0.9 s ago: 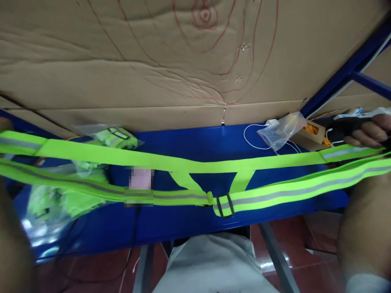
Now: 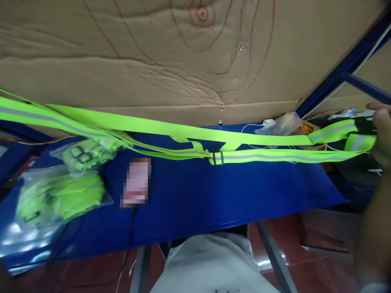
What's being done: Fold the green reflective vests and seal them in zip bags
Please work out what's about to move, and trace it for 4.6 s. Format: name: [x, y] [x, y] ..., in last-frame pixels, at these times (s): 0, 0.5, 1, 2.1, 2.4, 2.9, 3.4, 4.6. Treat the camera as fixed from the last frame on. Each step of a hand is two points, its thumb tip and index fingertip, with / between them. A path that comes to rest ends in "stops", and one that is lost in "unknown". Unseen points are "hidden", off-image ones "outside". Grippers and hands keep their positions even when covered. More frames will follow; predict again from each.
green reflective strap vest: hidden [204, 161] [206, 158] [207, 163] [206, 166] [206, 163] [204, 168] [220, 161]

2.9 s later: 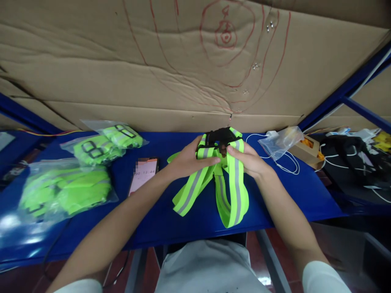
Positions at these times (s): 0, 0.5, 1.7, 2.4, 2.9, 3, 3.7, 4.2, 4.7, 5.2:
green reflective strap vest: [217, 167] [212, 172] [236, 165] [221, 171] [226, 170] [219, 172] [241, 167] [218, 181] [211, 191] [207, 191]
left hand: [220, 161]/[216, 139] [224, 166]/[221, 157] [245, 192]/[251, 185] [238, 177]/[237, 174] [234, 184]/[237, 188] [232, 181]/[236, 184] [232, 199]/[237, 210] [221, 179]/[227, 152] [230, 185]/[231, 182] [230, 184]/[231, 184]
right hand: [225, 149]/[219, 146] [219, 153]/[210, 150] [231, 129]/[241, 148] [225, 156]/[219, 150] [231, 139]/[222, 154] [223, 144]/[217, 152] [252, 146]/[245, 129] [233, 150]/[230, 152] [222, 157]/[220, 152] [223, 157]/[219, 152]

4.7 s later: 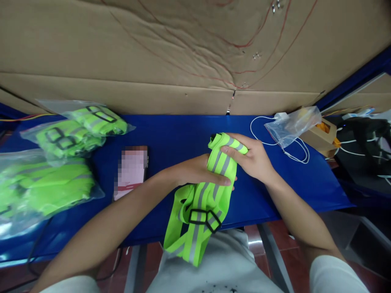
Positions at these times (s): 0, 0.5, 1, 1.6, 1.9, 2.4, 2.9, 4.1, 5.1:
green reflective strap vest: [210, 189] [204, 188] [201, 190] [213, 181] [211, 183] [206, 183] [210, 184] [222, 165] [222, 164]
left hand: [233, 184]/[234, 176] [232, 180]/[233, 178] [229, 189]/[233, 175] [232, 186]/[232, 180] [229, 188]/[229, 183] [228, 187]/[228, 178] [225, 180]/[223, 176] [224, 169]/[221, 165] [221, 178]/[224, 163]
right hand: [223, 149]/[220, 141] [224, 147]/[219, 140] [212, 166]/[212, 145] [225, 146]/[222, 152] [225, 146]/[221, 152] [223, 144]/[224, 143] [210, 167]/[210, 149] [224, 147]/[227, 141] [224, 150]/[224, 141]

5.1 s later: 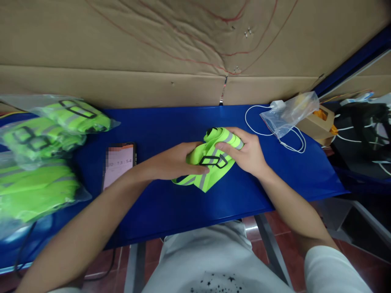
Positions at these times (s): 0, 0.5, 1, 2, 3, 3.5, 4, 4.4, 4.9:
green reflective strap vest: [214, 159] [211, 164] [206, 168] [203, 170] [204, 161] [206, 173] [204, 185] [209, 194] [177, 162]
clear plastic zip bag: [290, 113] [290, 113] [290, 113] [290, 113] [290, 113] [290, 113] [290, 113] [290, 113] [281, 110]
left hand: [213, 173]/[217, 157] [205, 176]/[208, 160] [216, 188]/[217, 176] [209, 188]/[210, 180] [209, 172]/[195, 151] [212, 204]/[230, 181] [201, 201]/[230, 211] [199, 209]/[228, 212] [182, 159]/[175, 141]
right hand: [215, 144]/[216, 133] [216, 147]/[212, 135] [204, 159]/[205, 141] [202, 149]/[200, 148] [200, 158]/[204, 153] [200, 154]/[190, 164] [191, 166]/[187, 183] [201, 161]/[200, 175] [267, 113]/[264, 114]

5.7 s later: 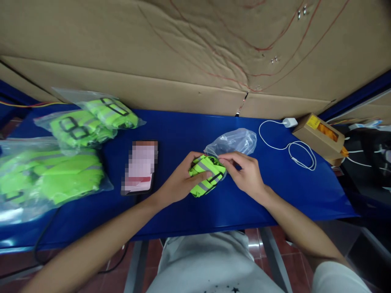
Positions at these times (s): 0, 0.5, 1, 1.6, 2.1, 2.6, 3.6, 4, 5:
green reflective strap vest: [206, 175] [204, 174] [200, 164] [204, 163] [202, 164] [212, 149] [212, 149] [201, 170] [204, 188]
clear plastic zip bag: [231, 144] [224, 143] [224, 136] [227, 144] [222, 154] [221, 136] [216, 154] [199, 166] [206, 185]
left hand: [214, 173]/[206, 160] [209, 170]/[197, 164] [205, 163]/[189, 157] [213, 183]/[192, 147] [202, 160]/[196, 157] [209, 165]/[201, 146] [219, 198]/[222, 188] [203, 177]/[204, 156] [201, 156]/[209, 163]
right hand: [222, 162]/[217, 161] [216, 177]/[205, 171] [212, 167]/[216, 153] [207, 167]/[206, 158] [193, 183]/[193, 166] [209, 173]/[208, 153] [219, 153]/[230, 148] [228, 184]/[227, 151] [229, 161]/[228, 162]

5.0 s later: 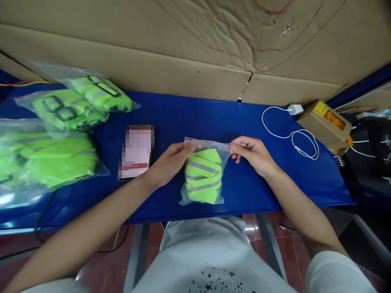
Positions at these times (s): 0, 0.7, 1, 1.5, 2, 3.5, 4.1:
green reflective strap vest: [203, 175] [206, 181] [208, 187] [212, 191] [213, 193] [210, 184] [173, 126]
clear plastic zip bag: [205, 171] [207, 176] [209, 182] [212, 186] [213, 189] [210, 180] [172, 124]
left hand: [200, 141]/[208, 150] [205, 144]/[213, 147] [210, 153]/[218, 153] [216, 169]/[222, 156] [215, 162]/[219, 152] [204, 150]/[208, 151] [141, 98]/[144, 98]
right hand: [230, 147]/[229, 149] [227, 155]/[230, 157] [226, 159]/[230, 161] [223, 160]/[226, 163] [219, 161]/[222, 164] [222, 154]/[222, 159] [217, 164]/[213, 144]

